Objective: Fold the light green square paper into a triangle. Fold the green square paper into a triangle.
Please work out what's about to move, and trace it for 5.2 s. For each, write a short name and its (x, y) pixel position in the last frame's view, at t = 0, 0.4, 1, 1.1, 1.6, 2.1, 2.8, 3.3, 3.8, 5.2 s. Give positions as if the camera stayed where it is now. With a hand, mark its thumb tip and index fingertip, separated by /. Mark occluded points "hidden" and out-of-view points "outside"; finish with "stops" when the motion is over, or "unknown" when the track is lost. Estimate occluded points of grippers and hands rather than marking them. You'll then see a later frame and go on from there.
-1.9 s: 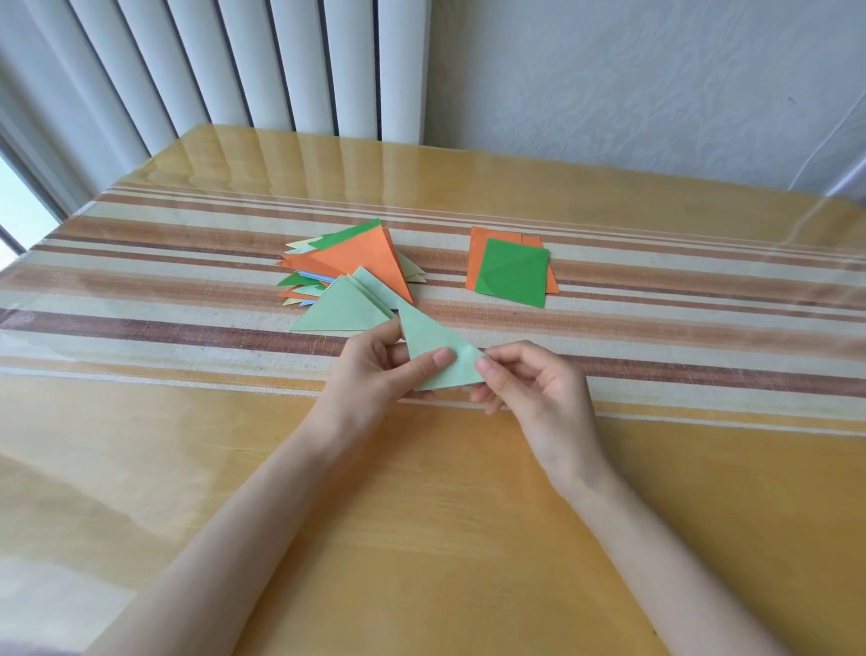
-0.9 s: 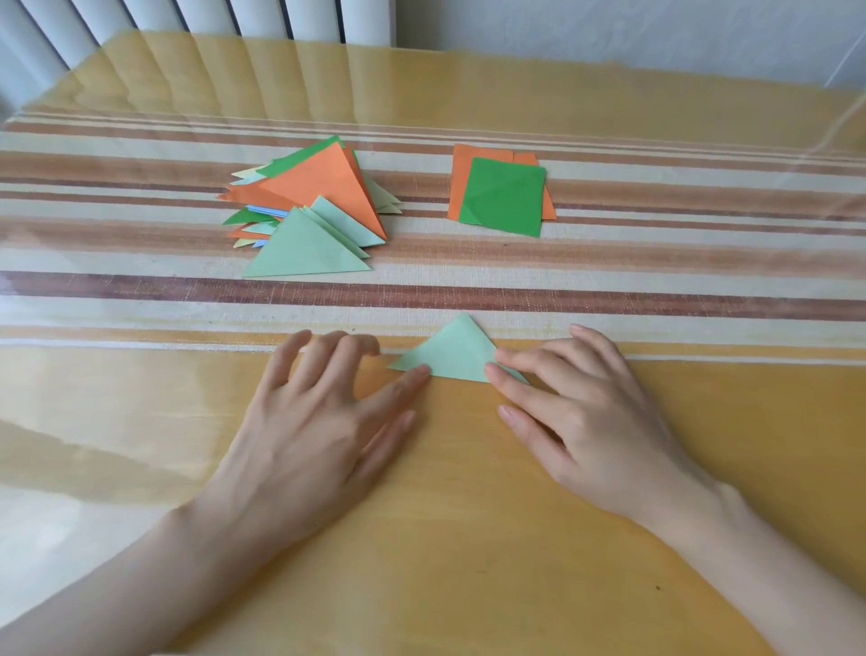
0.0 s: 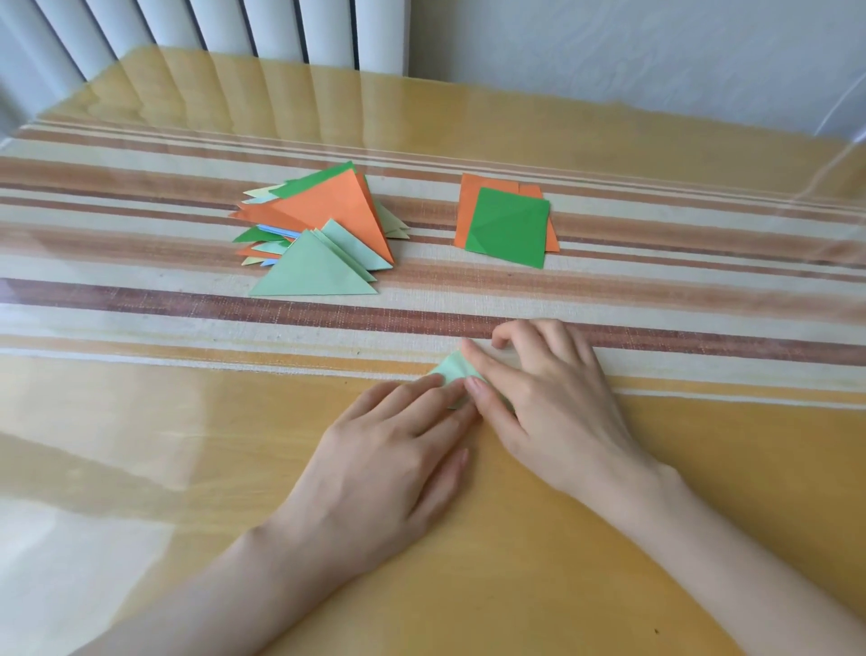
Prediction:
light green paper: (455, 369) (473, 384) (462, 388) (433, 401) (406, 427) (420, 424) (325, 263) (324, 272) stops
green paper: (509, 227) (509, 227) (509, 227) (509, 227) (509, 227) (509, 227) (509, 227) (491, 212) (488, 298) (521, 349)
left hand: (460, 448)/(469, 405) (459, 448)/(467, 403) (447, 404)/(441, 360) (420, 388)/(416, 342) (369, 430)/(358, 401) (380, 427)/(364, 399) (298, 244)/(296, 238) (300, 281)/(297, 278) (402, 332)/(402, 321) (459, 352)/(454, 344)
right hand: (476, 370)/(473, 341) (529, 430)/(519, 395) (489, 396)/(502, 385) (472, 392)/(485, 389) (391, 423)/(406, 358) (415, 431)/(442, 395) (361, 259)/(349, 236) (454, 223)/(478, 189) (455, 333)/(476, 265) (567, 345)/(566, 325)

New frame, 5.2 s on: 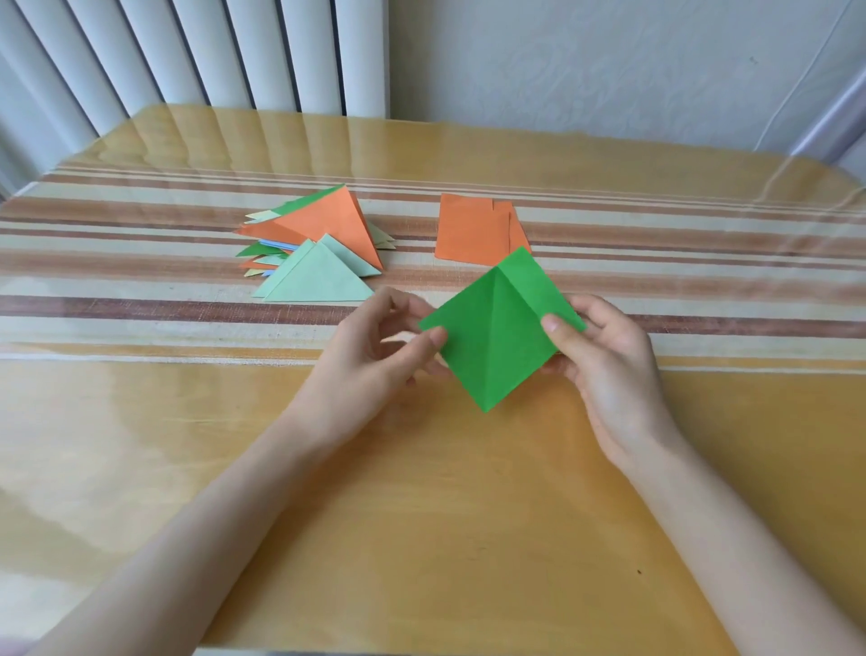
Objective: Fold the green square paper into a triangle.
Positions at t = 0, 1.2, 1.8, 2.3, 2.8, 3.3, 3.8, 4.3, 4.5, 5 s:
green paper: (498, 326) (462, 361) (459, 363) (464, 365) (457, 367) (442, 378) (467, 385) stops
left hand: (441, 328)/(436, 321) (453, 377)/(433, 382) (435, 378)/(444, 363) (411, 393)/(442, 387) (364, 378)/(369, 396) (380, 362)/(389, 362) (458, 373)/(440, 358) (447, 375)/(452, 351) stops
right hand: (539, 322)/(536, 304) (492, 377)/(506, 396) (482, 356)/(521, 369) (488, 377)/(524, 323) (535, 373)/(540, 320) (416, 364)/(405, 335) (488, 353)/(492, 351) (484, 348)/(472, 339) (487, 356)/(470, 349) (510, 359)/(464, 334)

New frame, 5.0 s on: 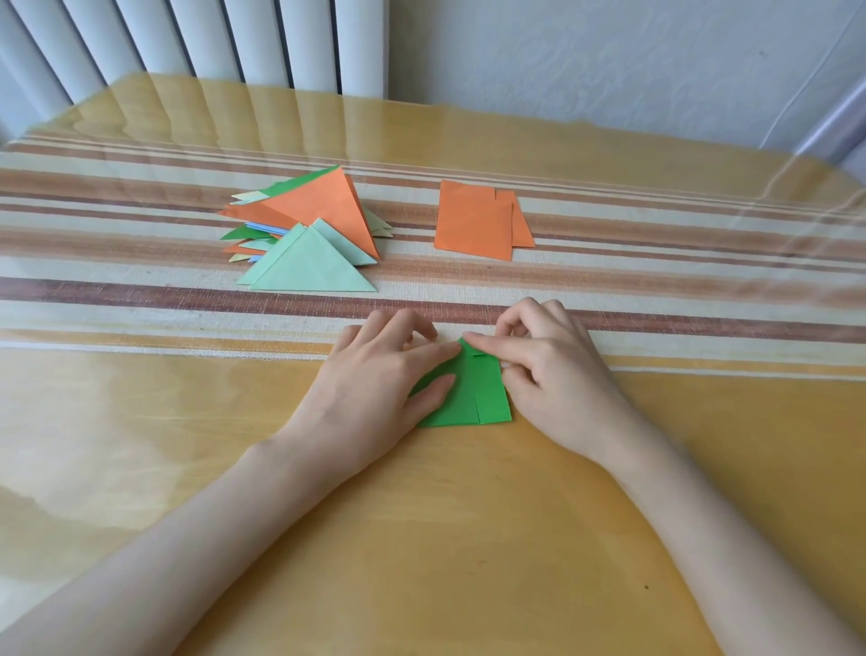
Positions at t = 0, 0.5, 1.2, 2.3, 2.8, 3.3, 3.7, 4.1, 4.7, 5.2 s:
green paper: (471, 388) (464, 380) (470, 384) (482, 381) (471, 442) (467, 415) (461, 376) (485, 413) (444, 363) (468, 334)
left hand: (447, 375)/(451, 351) (498, 435)/(456, 326) (431, 358)/(429, 314) (411, 336)/(426, 333) (448, 371)/(439, 359) (435, 342)/(430, 325) (413, 318)/(408, 306) (446, 352)/(439, 336) (388, 318)/(381, 313) (404, 319)/(412, 318)
right hand: (512, 358)/(464, 330) (513, 343)/(501, 350) (499, 323)/(493, 320) (509, 337)/(489, 328) (469, 352)/(462, 337) (476, 368)/(469, 369) (517, 334)/(519, 345) (459, 365)/(458, 358) (488, 373)/(490, 327) (444, 406)/(491, 258)

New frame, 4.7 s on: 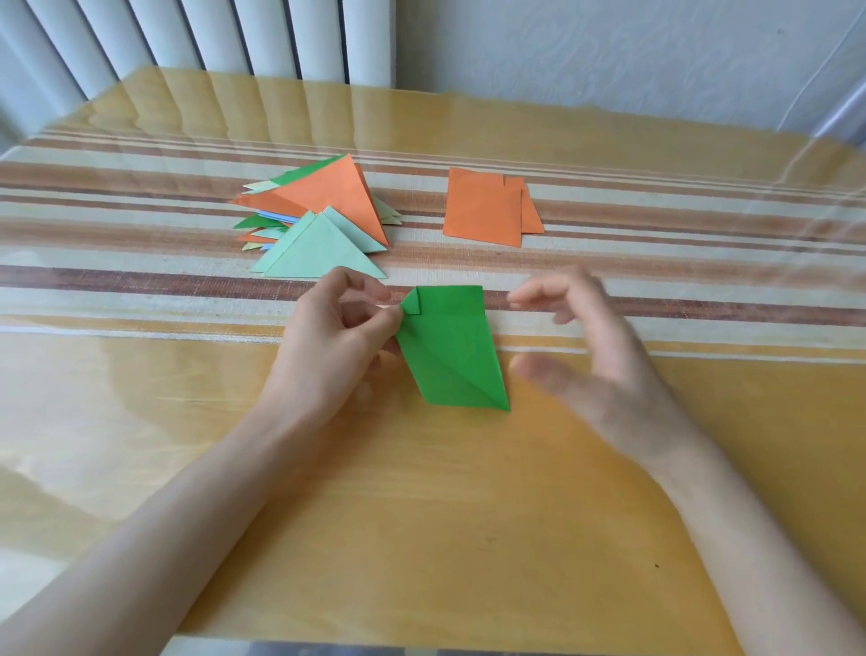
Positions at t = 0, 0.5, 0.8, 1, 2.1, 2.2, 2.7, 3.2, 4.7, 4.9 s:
green paper: (453, 346) (475, 314) (476, 301) (481, 313) (508, 393) (500, 389) (494, 353) (486, 349) (491, 378) (486, 374)
left hand: (398, 302)/(391, 297) (414, 303)/(421, 301) (415, 296)/(420, 295) (431, 305)/(429, 303) (451, 348)/(450, 349) (448, 344)/(450, 348) (423, 308)/(437, 306) (427, 308)/(436, 311) (440, 345)/(438, 331) (429, 329)/(438, 326)
right hand: (497, 351)/(499, 308) (454, 384)/(499, 239) (480, 329)/(486, 321) (500, 319)/(520, 298) (459, 349)/(458, 356) (466, 346)/(464, 359) (516, 317)/(512, 328) (479, 358)/(476, 293) (497, 329)/(488, 305) (509, 337)/(481, 320)

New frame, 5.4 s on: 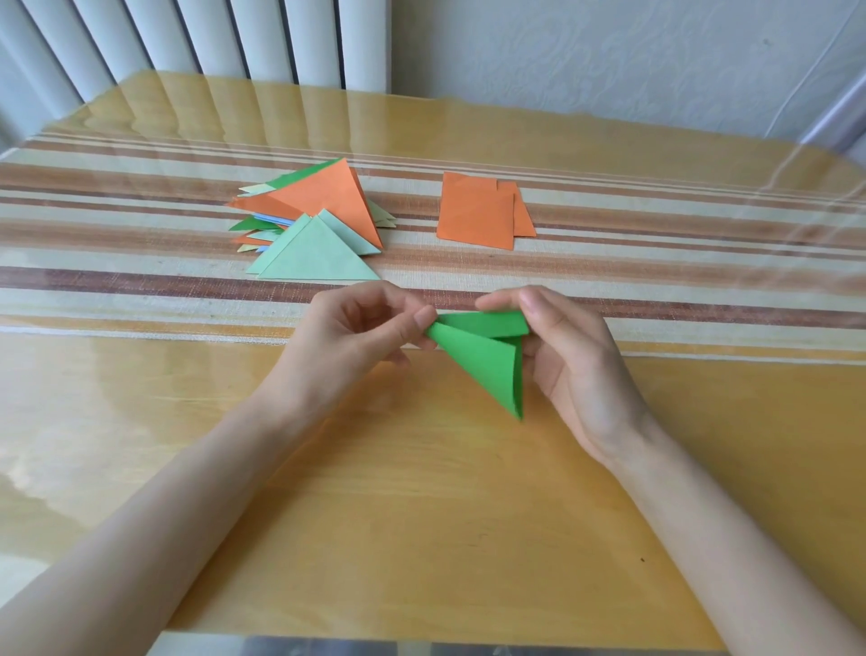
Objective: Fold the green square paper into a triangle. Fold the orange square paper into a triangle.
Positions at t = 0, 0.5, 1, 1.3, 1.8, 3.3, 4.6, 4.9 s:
green paper: (489, 354) (448, 374) (412, 359) (343, 236) (302, 251) (311, 249) stops
orange paper: (476, 211) (476, 211) (476, 211) (476, 211) (476, 211) (466, 297) (439, 303) (461, 313)
left hand: (433, 313)/(434, 320) (432, 294)/(424, 293) (425, 324)/(410, 336) (296, 270)/(314, 263) (276, 301)/(286, 292) (401, 298)/(418, 297) (405, 280)/(378, 235) (449, 359)/(443, 315)
right hand: (522, 295)/(478, 313) (457, 349)/(455, 346) (429, 307)/(422, 301) (383, 256)/(382, 253) (350, 292)/(351, 277) (438, 322)/(472, 288) (487, 321)/(447, 309) (505, 340)/(476, 321)

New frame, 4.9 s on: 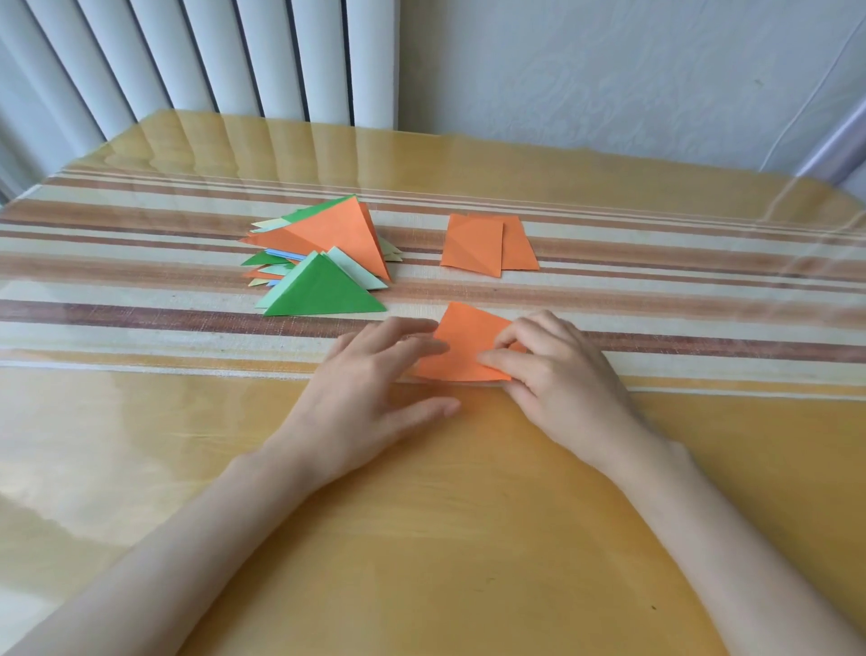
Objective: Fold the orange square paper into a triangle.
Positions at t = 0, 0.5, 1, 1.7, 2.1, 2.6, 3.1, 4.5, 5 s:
orange paper: (465, 346) (468, 346) (449, 349) (443, 352) (442, 353) (440, 352) (439, 353) (461, 346) (463, 345)
left hand: (454, 396)/(448, 350) (448, 379)/(439, 377) (433, 373)/(411, 394) (435, 388)/(400, 394) (440, 393)/(405, 392) (431, 395)/(413, 394) (427, 391)/(422, 364) (437, 367)/(444, 360) (434, 375)/(451, 351)
right hand: (510, 373)/(480, 355) (486, 371)/(484, 384) (450, 330)/(469, 353) (439, 332)/(461, 343) (443, 326)/(459, 336) (446, 323)/(459, 338) (446, 323)/(459, 339) (480, 381)/(476, 362) (505, 377)/(509, 358)

